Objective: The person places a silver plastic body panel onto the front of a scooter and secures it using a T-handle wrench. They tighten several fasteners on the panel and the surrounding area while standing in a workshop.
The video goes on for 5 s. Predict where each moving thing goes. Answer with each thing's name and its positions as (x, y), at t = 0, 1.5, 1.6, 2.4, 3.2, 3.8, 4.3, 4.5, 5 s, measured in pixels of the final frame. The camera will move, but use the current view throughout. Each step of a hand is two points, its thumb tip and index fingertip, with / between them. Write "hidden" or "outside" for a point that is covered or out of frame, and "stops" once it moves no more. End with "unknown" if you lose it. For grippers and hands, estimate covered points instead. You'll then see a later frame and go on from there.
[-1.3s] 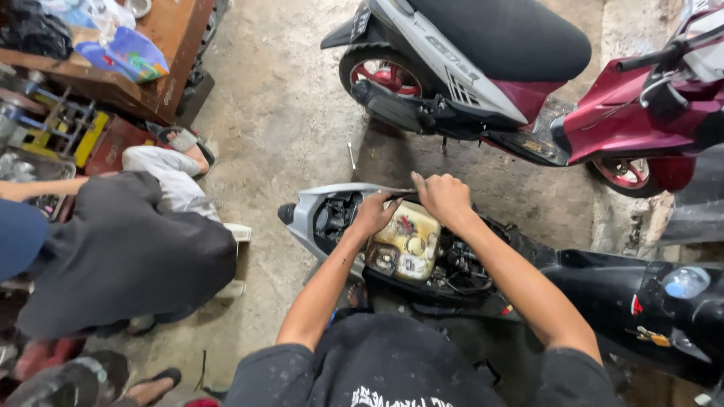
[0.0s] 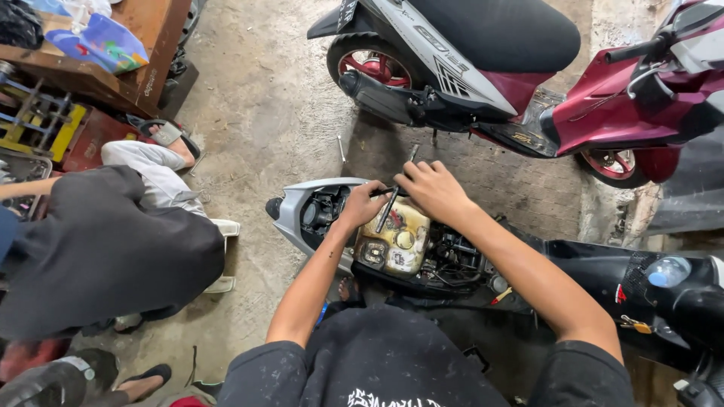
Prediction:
dark metal T-handle wrench: (396, 189) (386, 185) (388, 185) (390, 192) (422, 218) (393, 243) (386, 255) stops
left hand: (391, 196)/(390, 190) (387, 200)/(389, 193) (388, 200)/(389, 193) (384, 201)/(385, 191) (403, 225)/(404, 215) (389, 257)/(387, 247) (382, 258)/(380, 250) stops
right hand: (408, 200)/(402, 179) (386, 185)/(403, 197) (397, 191)/(394, 185) (381, 197)/(387, 192) (425, 218)/(429, 210) (400, 252)/(408, 246) (396, 263)/(401, 256) stops

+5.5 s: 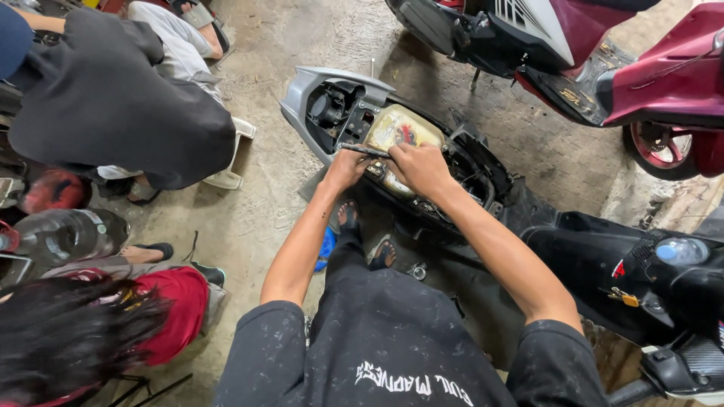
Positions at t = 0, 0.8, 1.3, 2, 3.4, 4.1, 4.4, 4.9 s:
dark metal T-handle wrench: (382, 155) (389, 154) (395, 156) (392, 159) (398, 166) (391, 164) (398, 157) (395, 163)
left hand: (377, 162)/(377, 157) (376, 162)/(380, 154) (387, 162)/(392, 154) (388, 162)/(393, 150) (392, 169)/(390, 161) (394, 168)/(391, 160) (393, 167)/(393, 159) (388, 168)/(391, 159)
right hand: (387, 162)/(395, 158) (386, 159)/(402, 160) (399, 178)/(404, 155) (395, 169)/(404, 167) (399, 143)/(415, 158) (400, 170)/(409, 164) (394, 155)/(416, 176) (399, 166)/(393, 159)

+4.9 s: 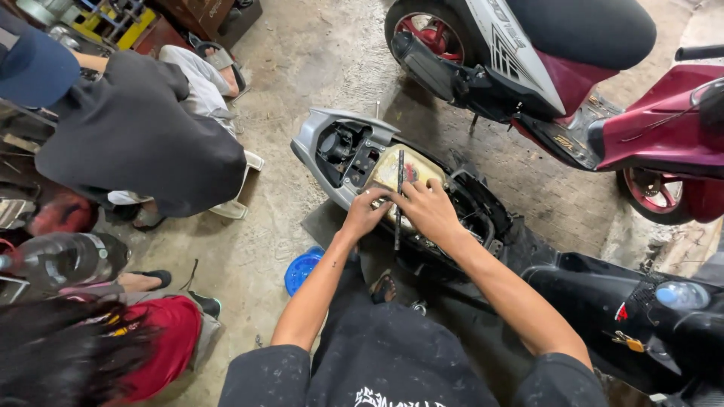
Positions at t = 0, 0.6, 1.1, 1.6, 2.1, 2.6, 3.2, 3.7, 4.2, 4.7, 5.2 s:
dark metal T-handle wrench: (398, 199) (391, 205) (388, 198) (386, 190) (389, 194) (393, 192) (394, 199) (398, 199) (397, 209) stops
left hand: (391, 203)/(394, 195) (389, 203)/(394, 196) (392, 202)/(391, 203) (361, 183)/(365, 165) (370, 157)/(374, 161) (399, 143)/(398, 150) (413, 152)/(409, 154) (380, 201)/(393, 184) (390, 213)/(392, 201) (389, 209)/(391, 201) (385, 206)/(389, 196)
right hand: (402, 202)/(396, 195) (398, 206)/(406, 200) (398, 206)/(405, 203) (385, 197)/(409, 207) (393, 201)/(400, 214) (398, 200)/(384, 211) (400, 210)/(408, 190) (399, 201)/(395, 196) (388, 202)/(395, 201) stops

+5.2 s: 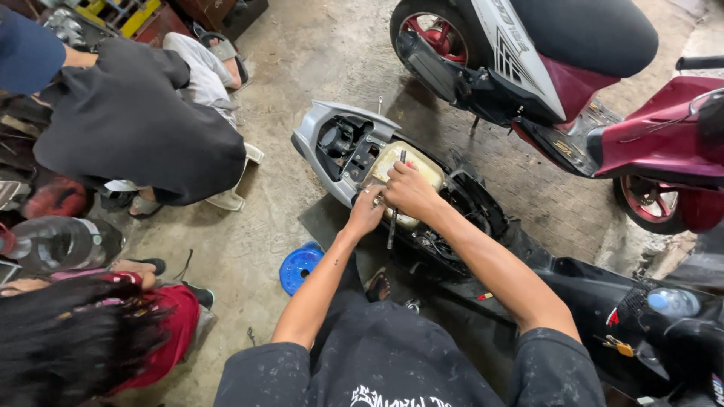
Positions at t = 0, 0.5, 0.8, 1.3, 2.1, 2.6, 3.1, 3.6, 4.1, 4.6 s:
dark metal T-handle wrench: (395, 203) (400, 201) (412, 207) (411, 196) (405, 151) (393, 118) (406, 116) (409, 118) stops
left hand: (386, 201)/(390, 191) (387, 199)/(392, 188) (407, 204)/(390, 189) (401, 197)/(393, 176) (394, 157)/(386, 133) (372, 116)/(367, 96) (362, 75)/(372, 103) (391, 59)/(395, 88) (410, 61)/(409, 84) (422, 71)/(420, 87)
right hand: (391, 198)/(395, 195) (388, 195)/(395, 194) (421, 211)/(424, 202) (425, 208)/(427, 201) (414, 156)/(418, 148) (408, 131)/(415, 129) (416, 129)/(427, 133) (407, 138)/(413, 154) (404, 135)/(412, 153) (399, 136)/(403, 155)

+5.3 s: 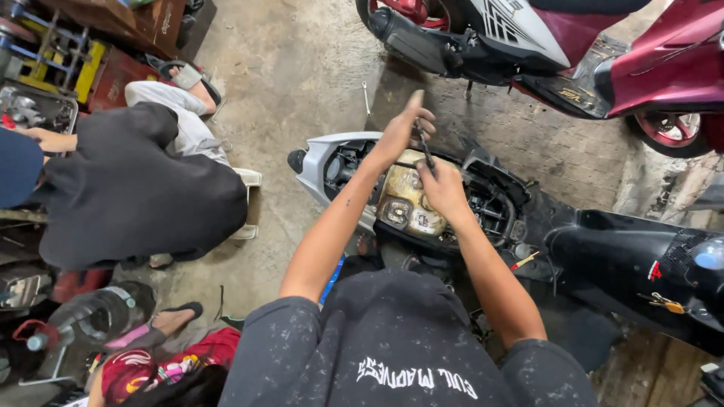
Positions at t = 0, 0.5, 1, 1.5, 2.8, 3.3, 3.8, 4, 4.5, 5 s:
dark metal T-handle wrench: (425, 150) (433, 200) (426, 222) (419, 228) (427, 233) (427, 223) (427, 219) (428, 219) (431, 216) (444, 234)
left hand: (415, 99)/(433, 119) (416, 208)/(409, 196) (412, 228)/(410, 217) (408, 226)/(402, 216) (423, 165)/(430, 187) (450, 170)/(449, 184) (458, 180)/(451, 194) (463, 185)/(455, 196) (469, 192)/(462, 198) (444, 187)/(446, 180)
right hand: (417, 164)/(421, 173) (438, 209)/(442, 219) (433, 235)/(437, 241) (428, 244)/(425, 232) (420, 251)/(438, 260) (413, 247)/(427, 261) (411, 233)/(416, 253) (412, 231)/(415, 246) (420, 226)/(417, 229) (422, 239)/(417, 243)

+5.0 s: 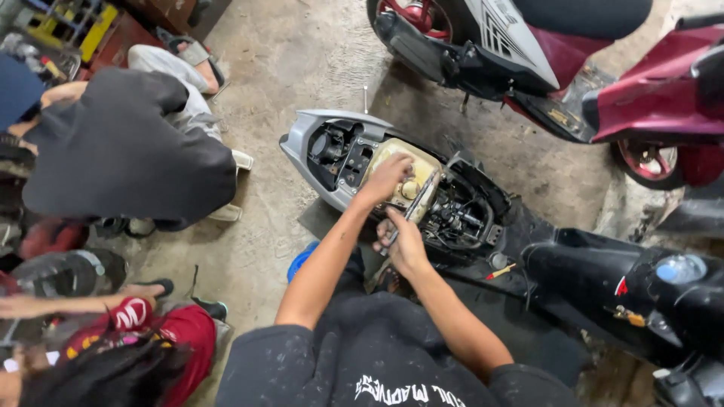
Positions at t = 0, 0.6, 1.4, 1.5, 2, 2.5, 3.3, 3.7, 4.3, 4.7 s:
dark metal T-handle wrench: (409, 208) (409, 130) (404, 118) (403, 119) (418, 117) (415, 146) (410, 143) (419, 136) stops
left hand: (414, 161)/(419, 159) (405, 154)/(409, 146) (399, 137)/(399, 132) (400, 138)/(400, 133) (394, 129)/(404, 102) (438, 89)/(435, 101) (400, 89)/(408, 84) (413, 144)/(418, 137) (416, 146)/(422, 142) (421, 145)/(419, 141)
right hand: (387, 210)/(382, 215) (406, 143)/(411, 136) (402, 123)/(403, 118) (402, 128)/(405, 122) (411, 128)/(414, 129) (386, 148)/(403, 149) (416, 144)/(427, 150) (415, 121)/(411, 157) (433, 142)/(434, 108) (428, 139)/(435, 135)

